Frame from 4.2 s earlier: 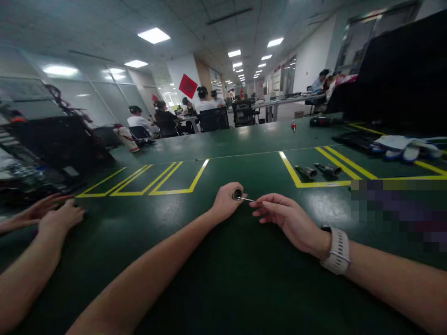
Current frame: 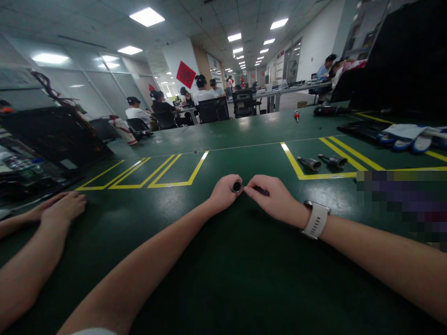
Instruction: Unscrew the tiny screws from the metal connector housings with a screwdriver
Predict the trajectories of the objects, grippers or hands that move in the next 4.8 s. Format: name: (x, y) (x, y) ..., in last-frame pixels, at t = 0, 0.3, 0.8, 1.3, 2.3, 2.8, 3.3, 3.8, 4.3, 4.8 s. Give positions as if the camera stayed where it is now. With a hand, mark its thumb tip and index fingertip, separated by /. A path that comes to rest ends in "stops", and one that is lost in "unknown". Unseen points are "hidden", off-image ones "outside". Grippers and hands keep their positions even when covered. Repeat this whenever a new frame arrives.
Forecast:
purple-handled screwdriver: (256, 189) (259, 183) (257, 182) (258, 183) (259, 184) (262, 186) (268, 184) (273, 176) (272, 177) (276, 158)
metal connector housing: (237, 187) (237, 187) (239, 189) (236, 186) (236, 190) (235, 189) (236, 189) (225, 192) (211, 186) (198, 189)
left hand: (242, 189)/(240, 190) (245, 190)/(242, 189) (244, 190)/(242, 191) (245, 188)/(240, 189) (240, 189)/(240, 191) (237, 188)/(239, 190) (241, 196)/(243, 189) (265, 219)/(252, 202) (230, 188)/(227, 190) (205, 187)/(207, 189)
right hand: (247, 189)/(249, 197) (256, 177)/(258, 185) (249, 183)/(255, 192) (256, 177)/(258, 182) (256, 178)/(258, 183) (259, 179)/(263, 184) (263, 175)/(269, 183) (271, 168)/(276, 174) (271, 167)/(275, 174) (270, 155)/(275, 160)

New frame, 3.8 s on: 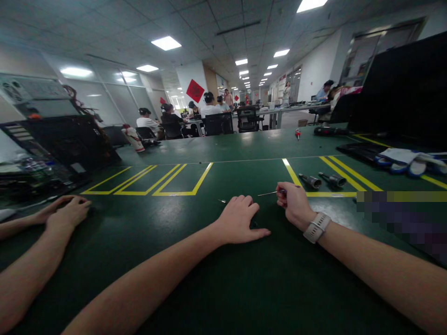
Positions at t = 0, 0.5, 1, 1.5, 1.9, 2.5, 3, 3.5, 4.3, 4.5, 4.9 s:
purple-handled screwdriver: (277, 192) (276, 192) (280, 176) (311, 171) (313, 176) (290, 193) (277, 219) (283, 220) (300, 211) stops
metal connector housing: (232, 204) (218, 197) (205, 199) (205, 199) stops
metal connector housing: (312, 181) (312, 181) (312, 181) (311, 180) (310, 180) (280, 198) (274, 228) (276, 235) (256, 206) (259, 209) (258, 213)
left hand: (269, 233)/(257, 215) (236, 200)/(233, 202) (212, 198)/(214, 200) (213, 200)/(214, 196) (212, 198)/(212, 193) (261, 231)/(263, 223) (275, 246)/(275, 227) (277, 247)/(278, 231) (264, 216)/(262, 204) (266, 220)/(264, 206) (265, 223)/(260, 204)
right hand: (275, 184)/(280, 190) (275, 183)/(278, 189) (275, 173)/(279, 177) (304, 172)/(304, 170) (305, 179)/(307, 175) (282, 201)/(280, 195) (273, 233)/(267, 223) (275, 231)/(269, 216) (292, 202)/(294, 216) stops

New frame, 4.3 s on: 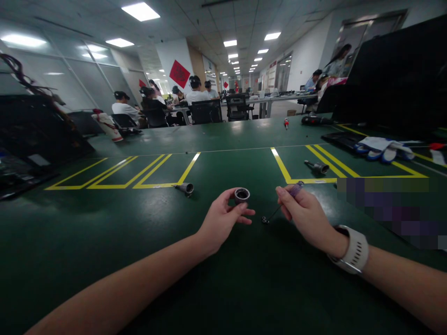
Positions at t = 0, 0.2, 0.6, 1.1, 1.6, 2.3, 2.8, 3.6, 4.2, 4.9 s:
purple-handled screwdriver: (285, 198) (284, 200) (285, 199) (290, 208) (278, 231) (279, 230) (279, 230) (277, 236) stops
metal connector housing: (241, 195) (244, 198) (243, 202) (245, 207) (246, 209) (244, 211) stops
left hand: (249, 205)/(247, 193) (250, 209)/(249, 194) (249, 212)/(245, 193) (248, 215)/(249, 197) (252, 214)/(251, 199) (249, 211)/(251, 200) (247, 211)/(253, 199) (245, 213)/(251, 199) (244, 216)/(253, 200) (247, 213)/(253, 199)
right hand: (276, 189)/(279, 204) (273, 193)/(277, 208) (276, 191)/(278, 207) (282, 208)/(277, 217) (266, 233)/(264, 239) (268, 234)/(266, 241) (267, 233)/(265, 239) (267, 240)/(263, 245) stops

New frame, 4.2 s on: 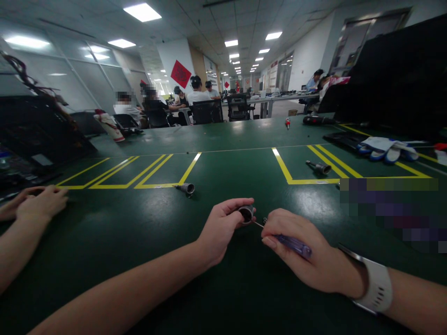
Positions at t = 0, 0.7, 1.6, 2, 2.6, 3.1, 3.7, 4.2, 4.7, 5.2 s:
purple-handled screwdriver: (279, 238) (278, 238) (287, 205) (288, 217) (276, 239) (276, 246) (278, 245) (288, 203) (285, 209) (281, 227)
metal connector housing: (246, 215) (246, 215) (244, 206) (241, 204) (245, 211) (245, 213) (244, 214) (243, 207) (245, 206) (247, 210)
left hand: (246, 217)/(254, 201) (249, 215)/(254, 200) (247, 212)/(246, 193) (246, 210)/(244, 192) (251, 213)/(250, 198) (249, 212)/(251, 199) (248, 212)/(251, 202) (247, 212)/(244, 197) (249, 210)/(248, 194) (249, 213)/(251, 196)
right hand: (269, 241)/(266, 247) (268, 243)/(266, 250) (275, 196)/(278, 211) (279, 217)/(280, 229) (264, 241)/(260, 243) (264, 248)/(261, 250) (267, 248)/(263, 252) (278, 193)/(280, 208) (274, 205)/(280, 222) (271, 230)/(266, 234)

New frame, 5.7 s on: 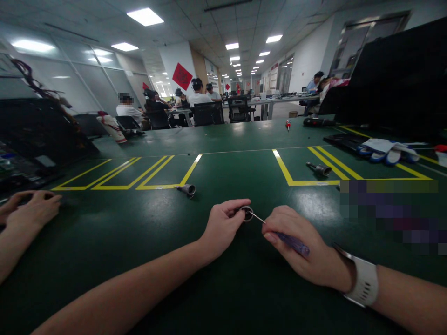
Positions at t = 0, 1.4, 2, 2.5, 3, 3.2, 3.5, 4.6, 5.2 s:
purple-handled screwdriver: (278, 234) (271, 248) (269, 250) (267, 252) (267, 253) (267, 252) (266, 252) (284, 191) (320, 162)
metal connector housing: (246, 213) (229, 197) (174, 199) stops
left hand: (247, 211)/(251, 200) (230, 196)/(237, 191) (175, 195)/(174, 194) (179, 196)/(177, 195) (186, 184)/(175, 191) (185, 184)/(175, 191) (181, 182)/(172, 190) (247, 221)/(241, 224) (247, 222)/(246, 220)
right hand: (269, 238)/(264, 242) (264, 254)/(257, 254) (261, 256)/(257, 257) (261, 258)/(257, 259) (262, 262)/(257, 263) (261, 261)/(257, 262) (261, 261)/(257, 263) (276, 197)/(267, 194) (311, 165)/(312, 165)

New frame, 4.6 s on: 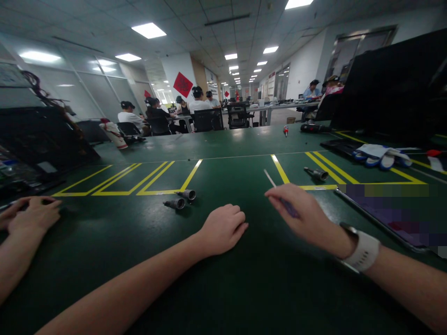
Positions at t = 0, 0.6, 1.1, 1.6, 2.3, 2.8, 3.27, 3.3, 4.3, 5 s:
purple-handled screwdriver: (281, 195) (316, 167) (284, 196) (279, 224) (304, 220) (304, 230) (301, 250) (300, 251) (314, 235) (301, 223)
metal connector housing: (317, 174) (311, 173) (272, 201) (264, 233) (260, 228) (257, 225) stops
left hand: (246, 225)/(241, 228) (247, 225)/(246, 224) (247, 225)/(247, 223) (269, 250)/(266, 229) (261, 236)/(261, 224) (259, 235)/(261, 216) (261, 238)/(263, 217) (261, 237)/(262, 217) (260, 231)/(260, 218) (255, 232)/(258, 215)
right hand: (273, 201)/(265, 198) (308, 170)/(309, 170) (277, 204)/(273, 197) (269, 235)/(262, 222) (293, 213)/(294, 227) (291, 227)/(295, 243) (291, 253)/(284, 253) (290, 254)/(283, 254) (299, 232)/(296, 243) (292, 213)/(296, 231)

